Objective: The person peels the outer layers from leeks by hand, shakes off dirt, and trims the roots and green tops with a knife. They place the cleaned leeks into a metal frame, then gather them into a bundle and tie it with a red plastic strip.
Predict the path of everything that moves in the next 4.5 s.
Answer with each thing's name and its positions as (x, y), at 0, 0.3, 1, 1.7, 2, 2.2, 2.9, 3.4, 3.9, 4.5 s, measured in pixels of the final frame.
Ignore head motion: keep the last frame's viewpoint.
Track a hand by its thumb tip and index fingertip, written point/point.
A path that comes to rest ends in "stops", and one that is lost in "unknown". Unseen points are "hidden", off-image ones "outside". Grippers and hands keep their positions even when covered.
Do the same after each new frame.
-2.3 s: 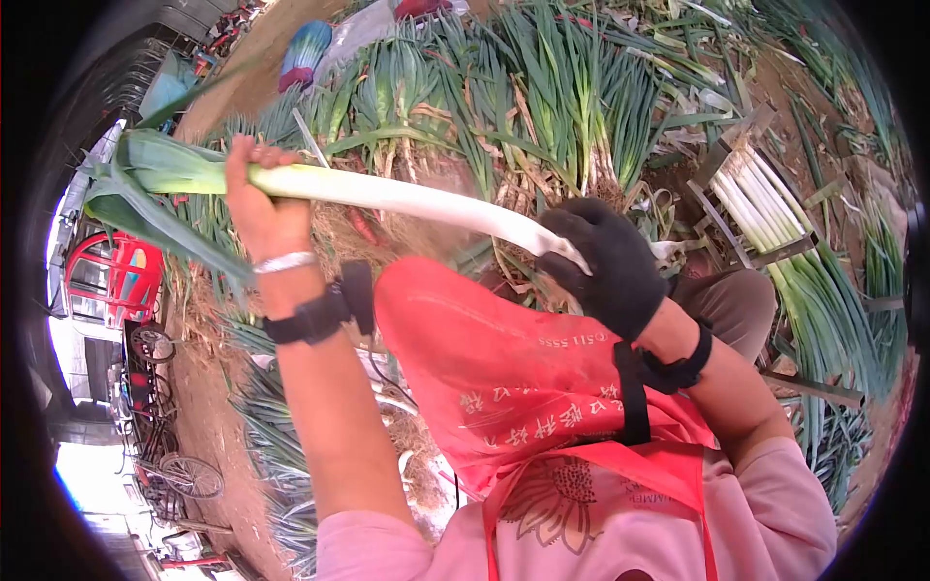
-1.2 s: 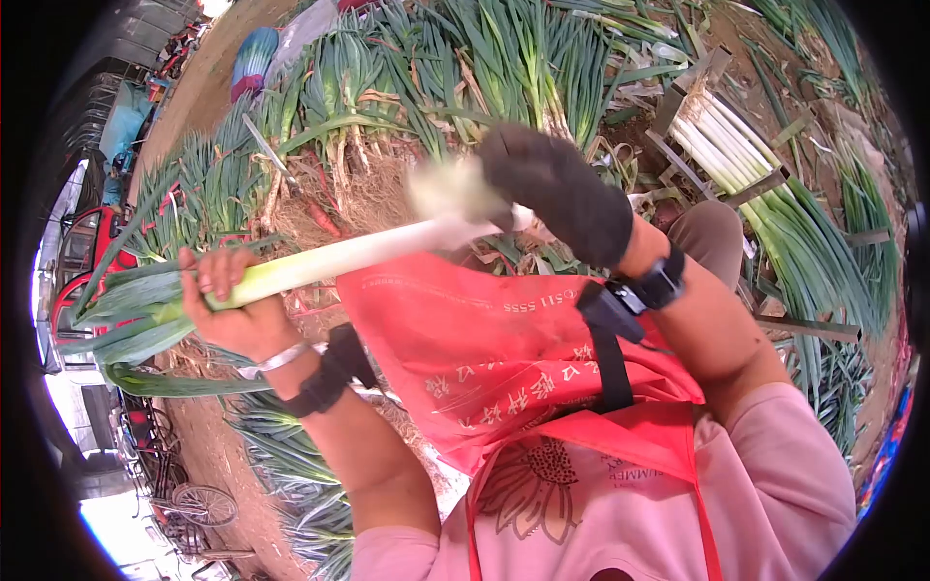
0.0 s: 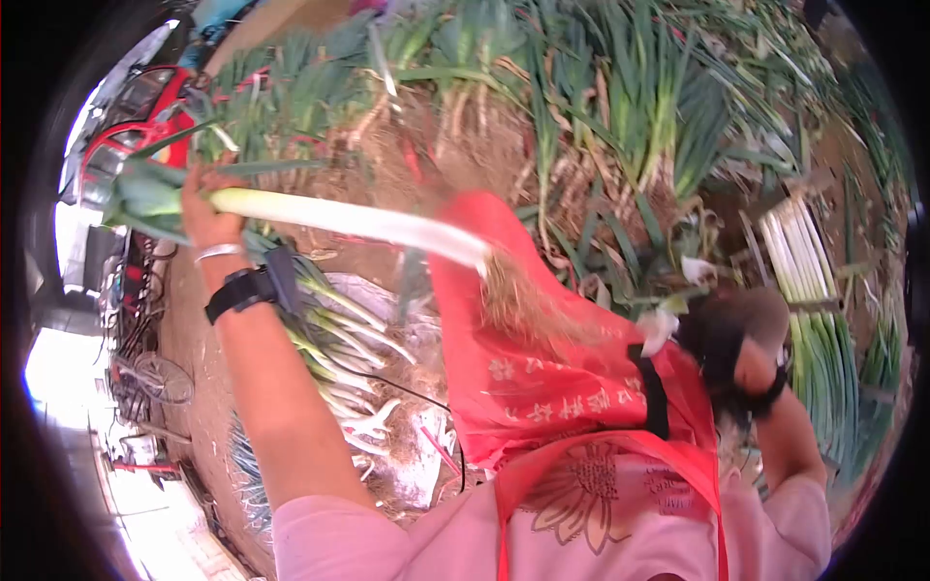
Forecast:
long leek with roots: (298, 211) (322, 184) (282, 244) (265, 284) (268, 307) (323, 277) (350, 180) (350, 180) (350, 180) hidden
long leek with roots: hidden hidden hidden hidden hidden hidden (504, 65) (504, 65) (556, 72) (590, 144)
left hand: (200, 159)/(215, 158) (219, 142)/(230, 152) (270, 200)/(268, 185) (203, 262)/(213, 255) (235, 275)/(239, 277) (299, 242)/(297, 243) (501, 121)/(480, 120) (474, 103)/(464, 89) (504, 96)/(495, 104) (546, 129)/(548, 136)
right hand: (671, 357)/(670, 345) (614, 267)/(625, 204) (583, 323)/(573, 317) (500, 249)/(498, 247) (581, 196)/(570, 178) (622, 179)/(621, 147) (590, 130)/(593, 125) (518, 96)/(524, 95) (582, 108)/(588, 96) (584, 165)/(592, 161)

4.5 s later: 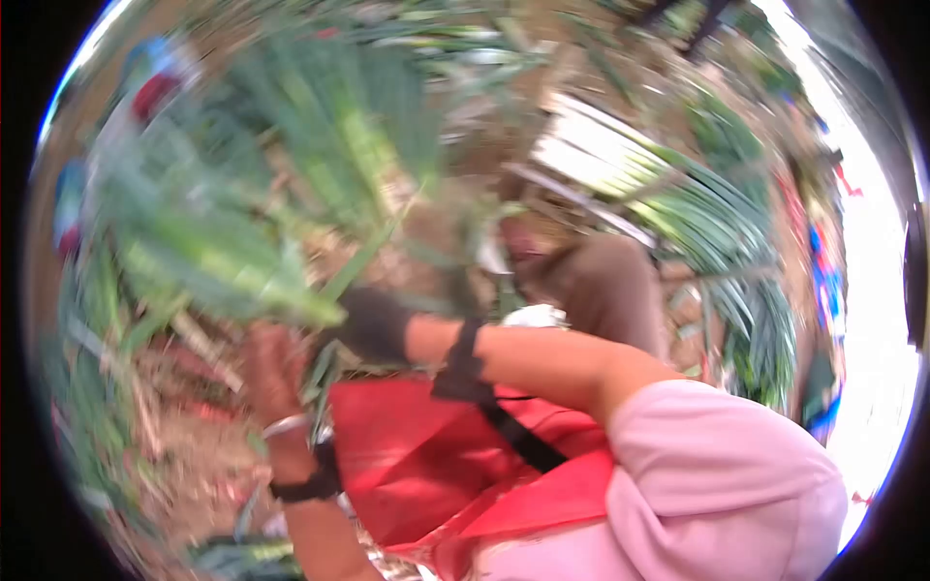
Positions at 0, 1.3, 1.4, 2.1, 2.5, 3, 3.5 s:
long leek with roots: (312, 305) (264, 490) (248, 481) (320, 579) (312, 578) outside outside
outer leek leaf: hidden (579, 234) (552, 214) hidden hidden hidden hidden
outer leek leaf: hidden hidden hidden (241, 527) (428, 434) (552, 459) hidden
left hand: (263, 331)/(272, 325) (147, 495)/(119, 475) (140, 514)/(108, 487) unknown
right hand: (328, 334)/(330, 313) (560, 379)/(544, 363) (554, 354)/(535, 339) (434, 540)/(417, 521) (436, 464)/(404, 450) (635, 447)/(610, 423) (530, 496)/(451, 470)

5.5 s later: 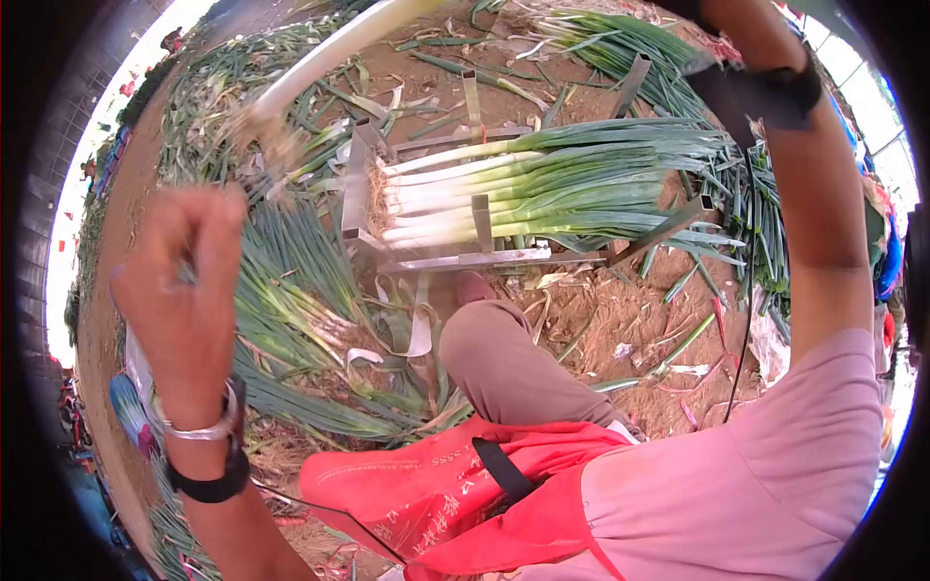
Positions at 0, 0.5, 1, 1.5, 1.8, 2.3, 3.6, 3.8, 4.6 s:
long leek with roots: (400, 12) (501, 99) (503, 136) (496, 148) (491, 152) (492, 142) (493, 140) (488, 137) (410, 181)
left hand: (261, 210)/(241, 225) (394, 207)/(394, 185) (459, 156)/(458, 141) (469, 164)/(462, 145) (440, 157)/(438, 144) (330, 216)/(328, 203) (348, 338)/(345, 348) (325, 385)/(324, 394) (179, 537)/(133, 511)
right hand: outside (528, 96)/(516, 79) (521, 125)/(513, 113) (510, 138)/(509, 129) (500, 138)/(508, 133) (492, 137)/(497, 125) (505, 131)/(507, 117) (501, 134)/(504, 122) (448, 85)/(437, 69)

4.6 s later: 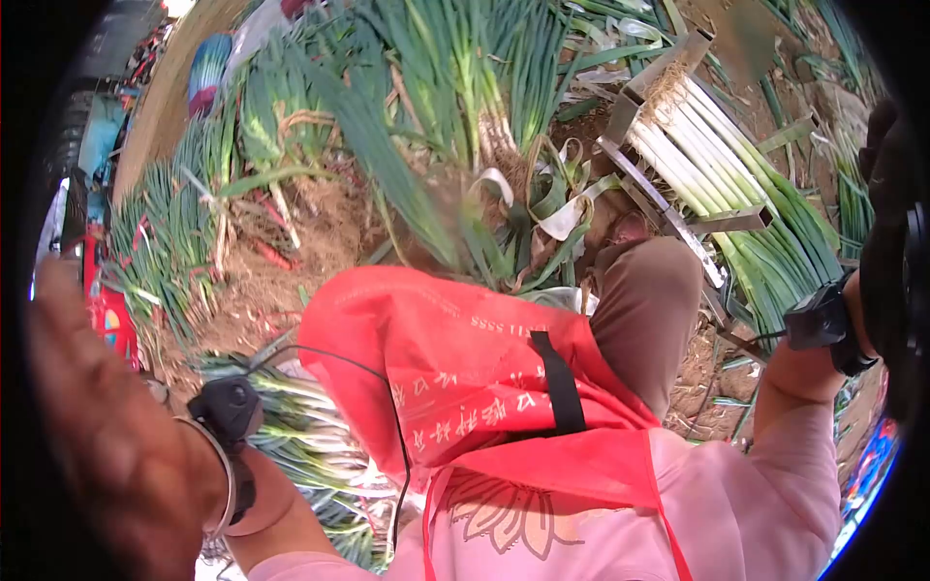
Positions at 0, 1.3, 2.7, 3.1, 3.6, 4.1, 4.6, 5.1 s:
bunch of peeled leeks: hidden hidden (334, 485) (285, 443) (269, 438) (266, 439) (262, 443) (275, 449)
leek with curved stem: hidden (316, 488) (316, 488) (316, 488) (337, 489) (333, 505) (330, 527) (330, 527)
right hand: (852, 159)/(849, 133) (316, 243)/(318, 219) (322, 266)/(329, 258) (273, 409)/(272, 402) (271, 419)/(272, 411) (268, 421)/(270, 414) (266, 429)/(271, 422) (283, 443)/(287, 433)

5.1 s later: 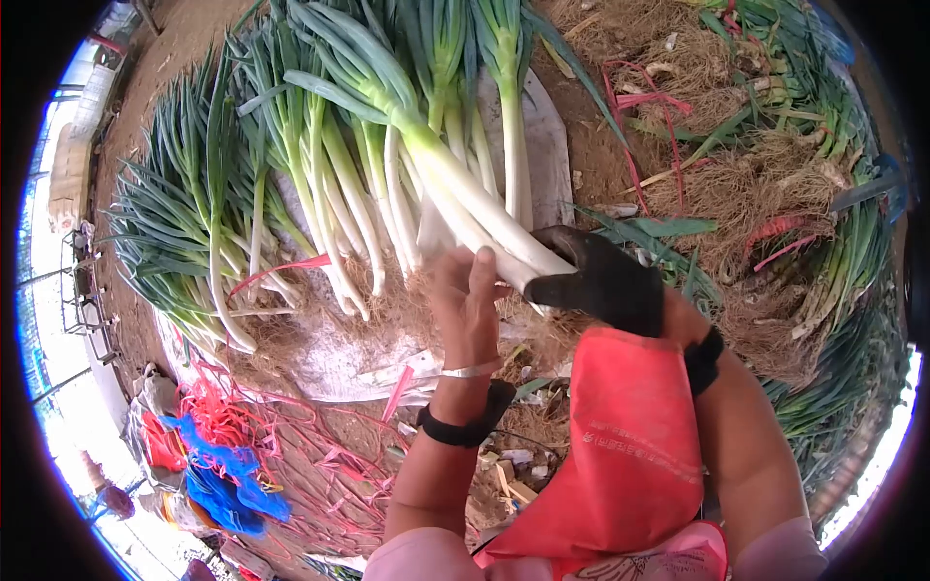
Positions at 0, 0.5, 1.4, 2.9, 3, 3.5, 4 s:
bunch of peeled leeks: (436, 167) (456, 141) (587, 351) hidden outside outside outside
left hand: (479, 257)/(486, 254) (415, 247)/(398, 245) (632, 380)/(665, 350) unknown
right hand: (532, 293)/(529, 255) (574, 282)/(555, 223) (681, 495)/(672, 413) unknown

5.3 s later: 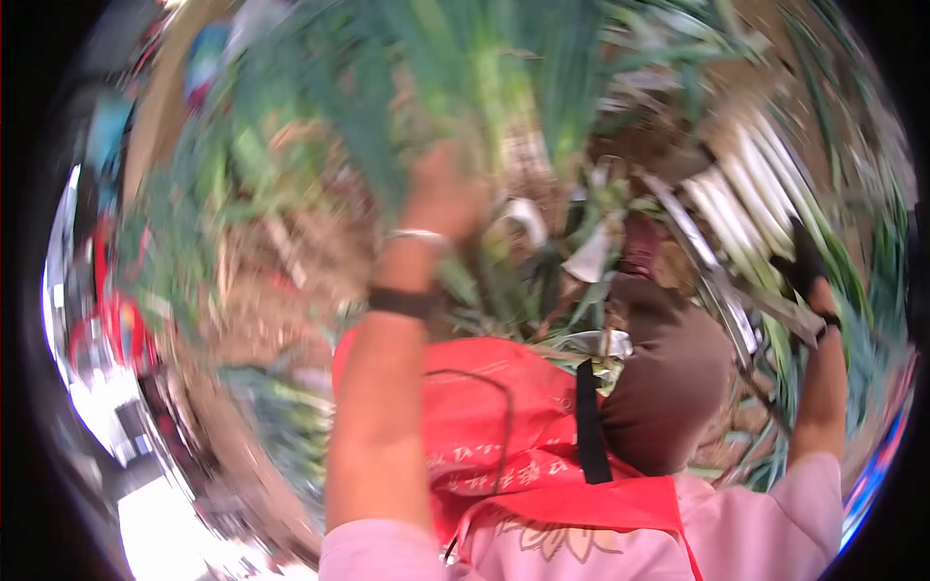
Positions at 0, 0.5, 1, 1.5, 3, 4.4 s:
bunch of peeled leeks: hidden hidden (329, 437) (329, 437) (334, 422) (205, 419)
left hand: (483, 172)/(473, 140) (310, 470)/(311, 463) (368, 467)/(360, 465) (369, 448)/(362, 445) (310, 451)/(314, 446) (161, 491)/(149, 481)
right hand: (778, 253)/(791, 221) (790, 202)/(791, 135) (257, 389)/(255, 354) (299, 358)/(292, 342) (312, 451)/(318, 440) (200, 531)/(189, 512)

